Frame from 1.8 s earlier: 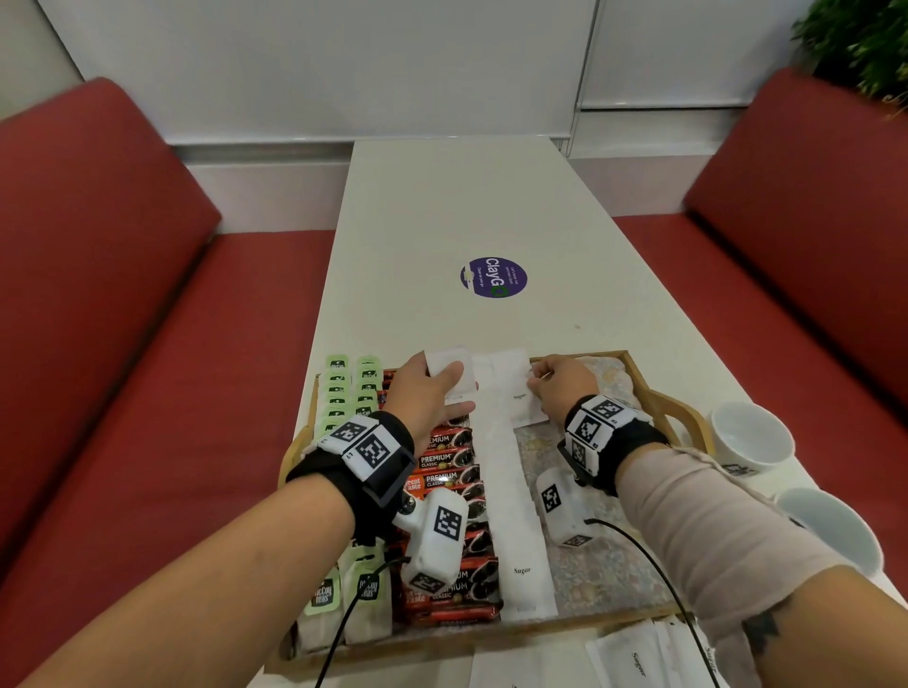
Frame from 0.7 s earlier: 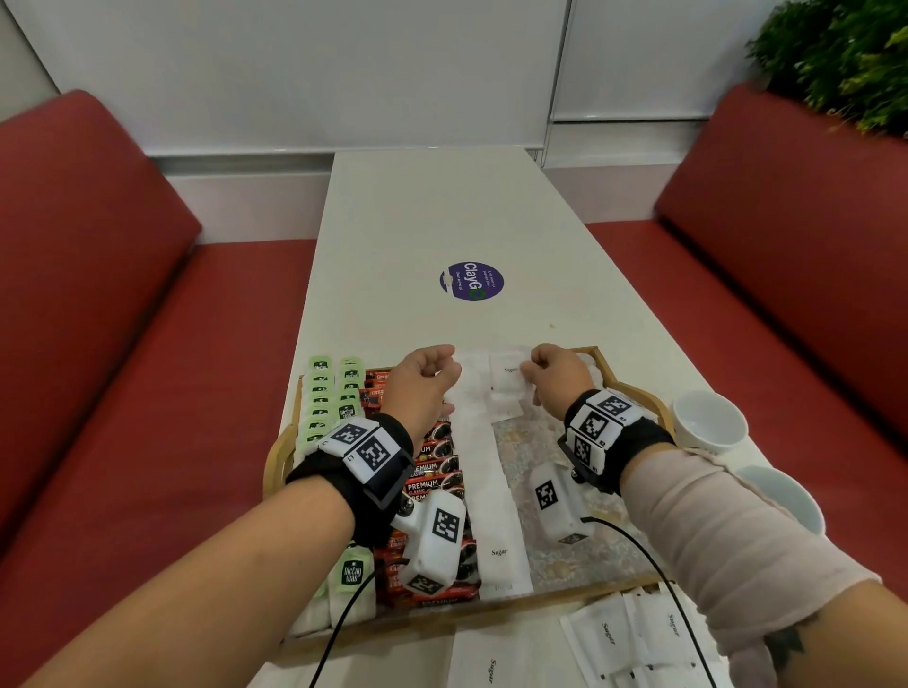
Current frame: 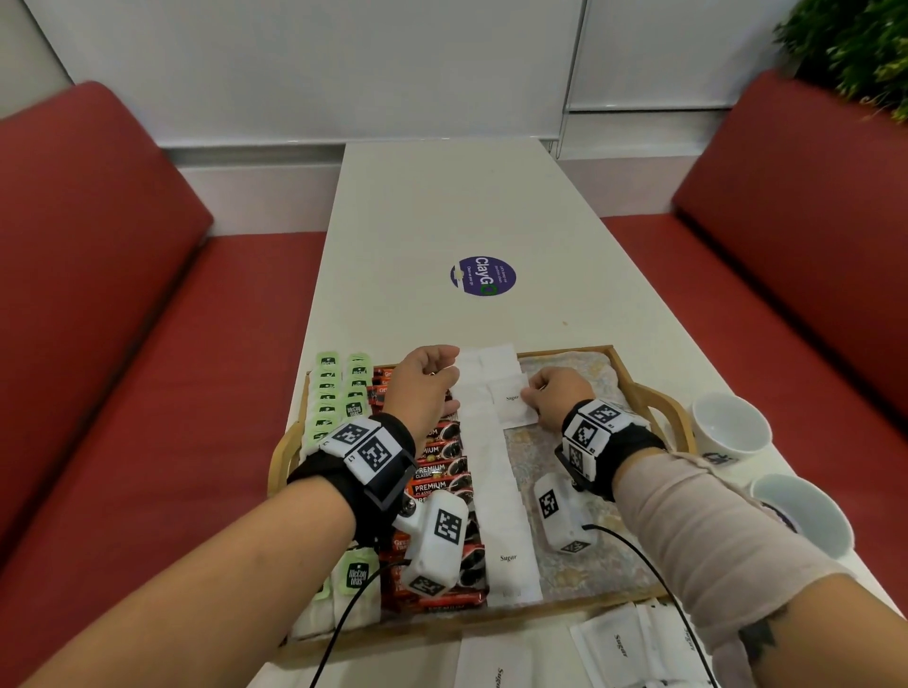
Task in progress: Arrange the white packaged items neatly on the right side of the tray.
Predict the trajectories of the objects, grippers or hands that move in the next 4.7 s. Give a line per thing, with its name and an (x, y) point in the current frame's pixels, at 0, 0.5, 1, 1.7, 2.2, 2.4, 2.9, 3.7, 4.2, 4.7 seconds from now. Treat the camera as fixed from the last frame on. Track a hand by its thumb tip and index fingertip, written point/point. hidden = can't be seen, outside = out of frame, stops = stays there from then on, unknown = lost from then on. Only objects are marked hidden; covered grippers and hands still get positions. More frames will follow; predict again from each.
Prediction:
white sugar packet: (495, 665) (495, 665) (495, 665) (474, 664) (489, 679) outside (489, 583) (539, 432) (527, 410) (521, 421)
white sugar packet: hidden hidden outside outside outside outside (438, 673) (432, 467) (443, 392) (448, 383)
left hand: (452, 371)/(458, 351) (453, 383)/(460, 365) (463, 507)/(471, 483) outside outside outside (435, 664)/(429, 641) (430, 461)/(435, 441) (436, 397)/(434, 380) (440, 393)/(433, 373)
right hand: (524, 391)/(532, 395) (516, 386)/(533, 384) (510, 487)/(521, 490) outside/(497, 639) outside/(498, 651) (492, 685)/(494, 672) (490, 564)/(488, 591) (557, 430)/(559, 424) (536, 404)/(541, 394) (526, 412)/(535, 399)

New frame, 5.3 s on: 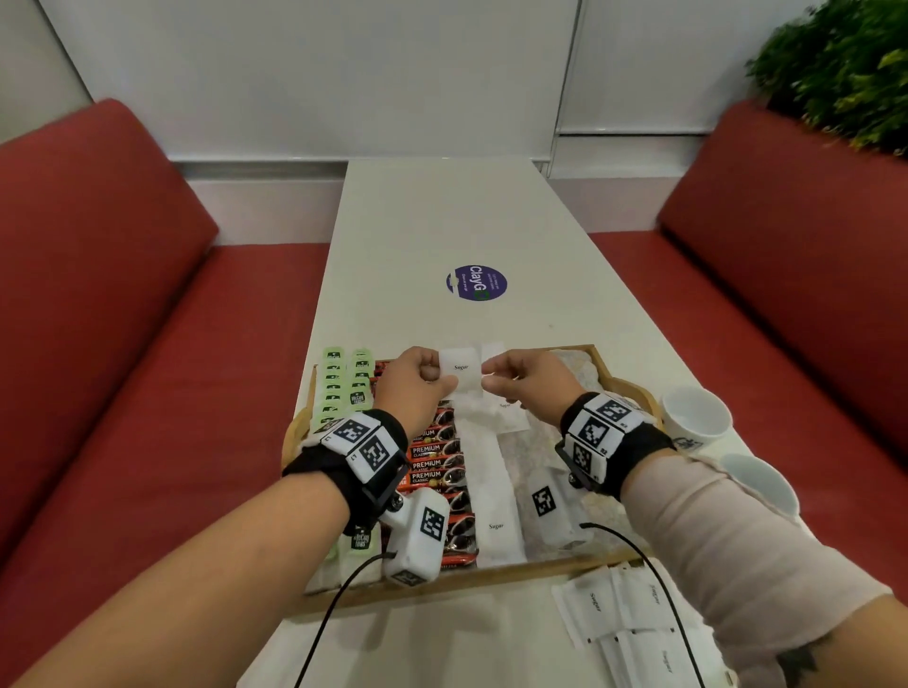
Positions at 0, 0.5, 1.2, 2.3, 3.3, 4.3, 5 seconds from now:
white sugar packet: (461, 370) (522, 396) (516, 426) stops
white sugar packet: hidden hidden hidden hidden hidden (636, 614) (581, 576)
white sugar packet: hidden hidden hidden hidden hidden (544, 625) (501, 538)
left hand: (453, 379)/(446, 362) (466, 384)/(461, 359) (454, 390)/(456, 365) (567, 563)/(569, 538) outside/(622, 622) (552, 649)/(529, 589) (515, 554)/(502, 520)
right hand: (483, 378)/(481, 372) (540, 395)/(547, 406) (532, 419)/(536, 430) (686, 619)/(686, 592) outside/(682, 655) (661, 597)/(647, 581) (601, 542)/(591, 520)

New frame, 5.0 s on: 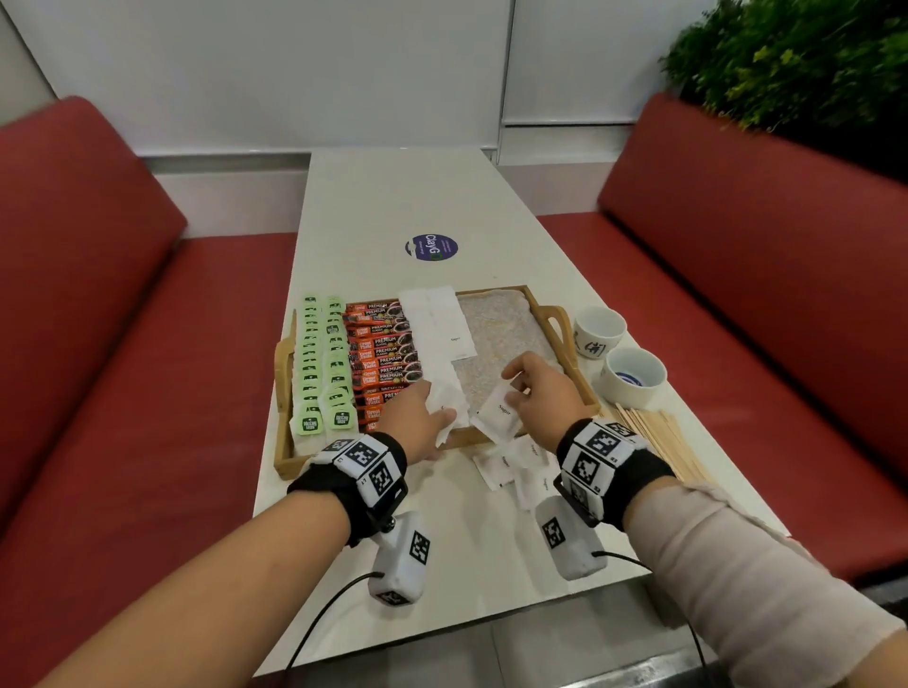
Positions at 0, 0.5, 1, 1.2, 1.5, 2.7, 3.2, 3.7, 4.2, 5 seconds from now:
white sugar packet: (498, 413) (451, 372) (474, 321) (474, 341) (461, 344) (456, 342) hidden hidden hidden hidden
white sugar packet: (445, 404) (417, 378) (403, 315) (405, 307) (406, 303) (459, 300) (463, 350) (460, 354) (463, 354) hidden
white sugar packet: (443, 401) (416, 376) (400, 315) (402, 306) (403, 302) (411, 303) (412, 304) (416, 310) (467, 324) (465, 362)
left hand: (452, 408)/(444, 393) (434, 386)/(431, 359) (403, 314)/(407, 304) (404, 307)/(409, 296) (402, 301)/(408, 289) (407, 295)/(416, 290) (408, 295)/(415, 296) (415, 307)/(414, 303) (435, 305)/(429, 297) (416, 311)/(416, 303)
right hand: (513, 392)/(504, 376) (453, 374)/(467, 366) (487, 322)/(491, 329) (481, 338)/(486, 343) (470, 345)/(479, 345) (469, 308)/(471, 316) (468, 350)/(482, 350) (455, 345)/(472, 338) (478, 323)/(490, 329) (470, 358)/(484, 362)

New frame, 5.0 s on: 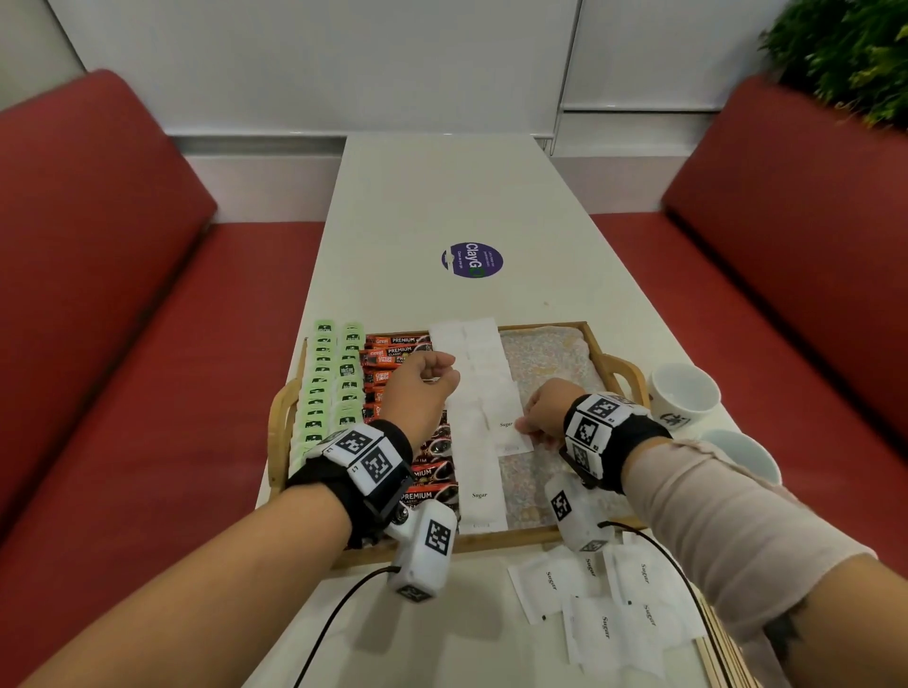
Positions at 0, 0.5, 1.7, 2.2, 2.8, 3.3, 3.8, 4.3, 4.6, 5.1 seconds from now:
white sugar packet: hidden hidden hidden (537, 631) (527, 583) (467, 561) (467, 555) (469, 565) (456, 544) (455, 538)
white sugar packet: hidden hidden hidden hidden hidden hidden (535, 562) (517, 558) (526, 549) (506, 500)
left hand: (451, 367)/(452, 356) (498, 418)/(502, 405) (554, 683)/(542, 569) (525, 681)/(515, 587) (535, 638)/(525, 593) (479, 561)/(490, 518) (478, 576)/(485, 542) (479, 590)/(491, 571) (466, 563)/(478, 534) (460, 509)/(500, 511)
right hand: (515, 423)/(532, 433) (559, 437)/(573, 449) (587, 630)/(628, 569) (548, 654)/(588, 589) (540, 616)/(553, 592) (510, 554)/(533, 539) (526, 606)/(586, 535) (513, 575)/(534, 541) (527, 562)/(543, 528) (506, 513)/(513, 483)

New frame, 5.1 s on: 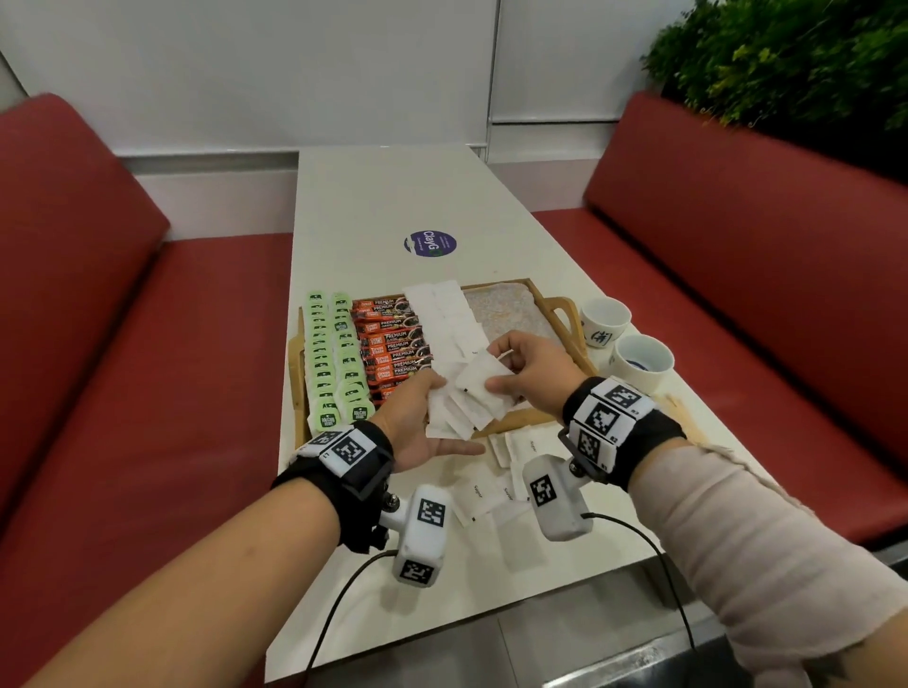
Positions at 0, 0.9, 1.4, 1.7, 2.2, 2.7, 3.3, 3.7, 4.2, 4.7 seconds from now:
white sugar packet: (450, 410) (441, 337) (424, 312) (416, 309) (405, 304) (406, 308) (421, 309) (400, 311) stops
white sugar packet: (484, 380) (483, 341) (479, 307) (480, 312) (485, 365) (485, 375) (485, 359) (485, 359) hidden hidden
white sugar packet: hidden hidden hidden hidden hidden hidden (440, 295) (480, 295) (491, 370) (490, 372)
left hand: (452, 385)/(480, 389) (474, 344)/(468, 328) (450, 310)/(445, 301) (440, 310)/(435, 297) (426, 305)/(425, 290) (433, 310)/(430, 300) (451, 314)/(446, 300) (424, 306)/(418, 301) stops
right hand: (485, 386)/(487, 362) (491, 331)/(496, 339) (496, 300)/(493, 298) (493, 313)/(500, 302) (490, 362)/(495, 350) (486, 367)/(497, 356) (455, 302)/(465, 309) (497, 301)/(499, 296) (497, 359)/(495, 356) (505, 344)/(497, 342)

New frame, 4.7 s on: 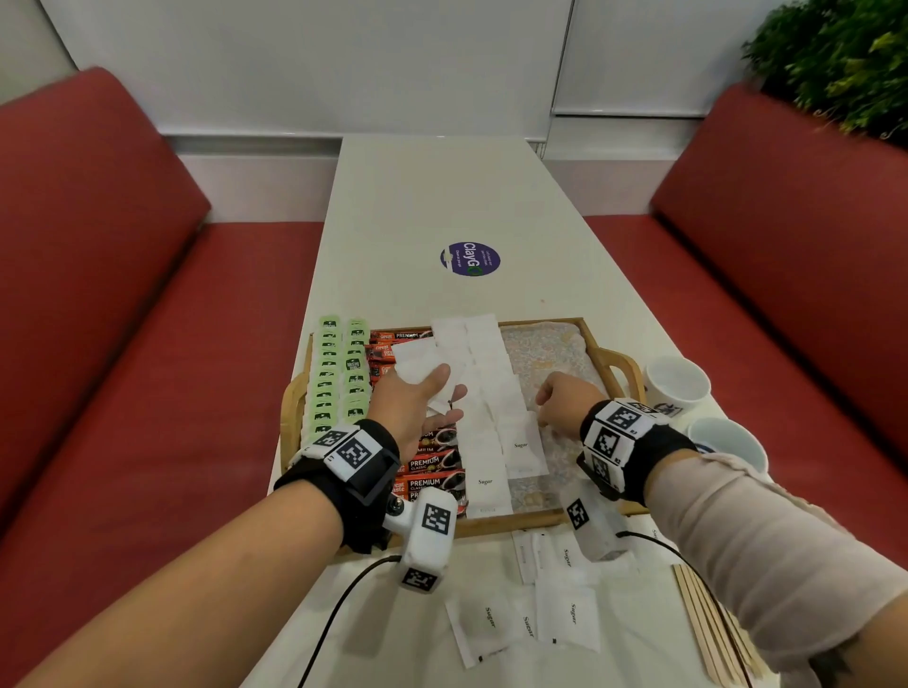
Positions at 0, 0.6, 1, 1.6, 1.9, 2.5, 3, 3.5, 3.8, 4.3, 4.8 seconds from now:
white sugar packet: (421, 366) (436, 365) (451, 364) (450, 370) (447, 373) (450, 379) (450, 372) (436, 370) (438, 375) (478, 398) (530, 454)
white sugar packet: hidden (463, 382) (473, 380) (533, 433) (528, 463) (526, 466) (525, 464) hidden hidden hidden hidden
white sugar packet: hidden hidden hidden hidden hidden (464, 405) (477, 404) (539, 466) (531, 480) (534, 488) (534, 488)
left hand: (448, 365)/(443, 357) (453, 370)/(458, 355) (466, 360)/(474, 350) (463, 363)/(470, 351) (460, 367)/(466, 354) (459, 381)/(469, 360) (477, 380)/(473, 363) (437, 358)/(450, 359) (440, 364)/(453, 364) (479, 393)/(482, 384) (491, 410)/(488, 391)
right hand: (546, 408)/(536, 403) (493, 361)/(493, 341) (474, 346)/(490, 378) (542, 420)/(560, 431) (530, 451)/(543, 448) (525, 453)/(543, 438) (485, 387)/(501, 395) (545, 448)/(567, 454) (536, 465)/(557, 474) (513, 426)/(525, 408) (546, 440)/(549, 435)

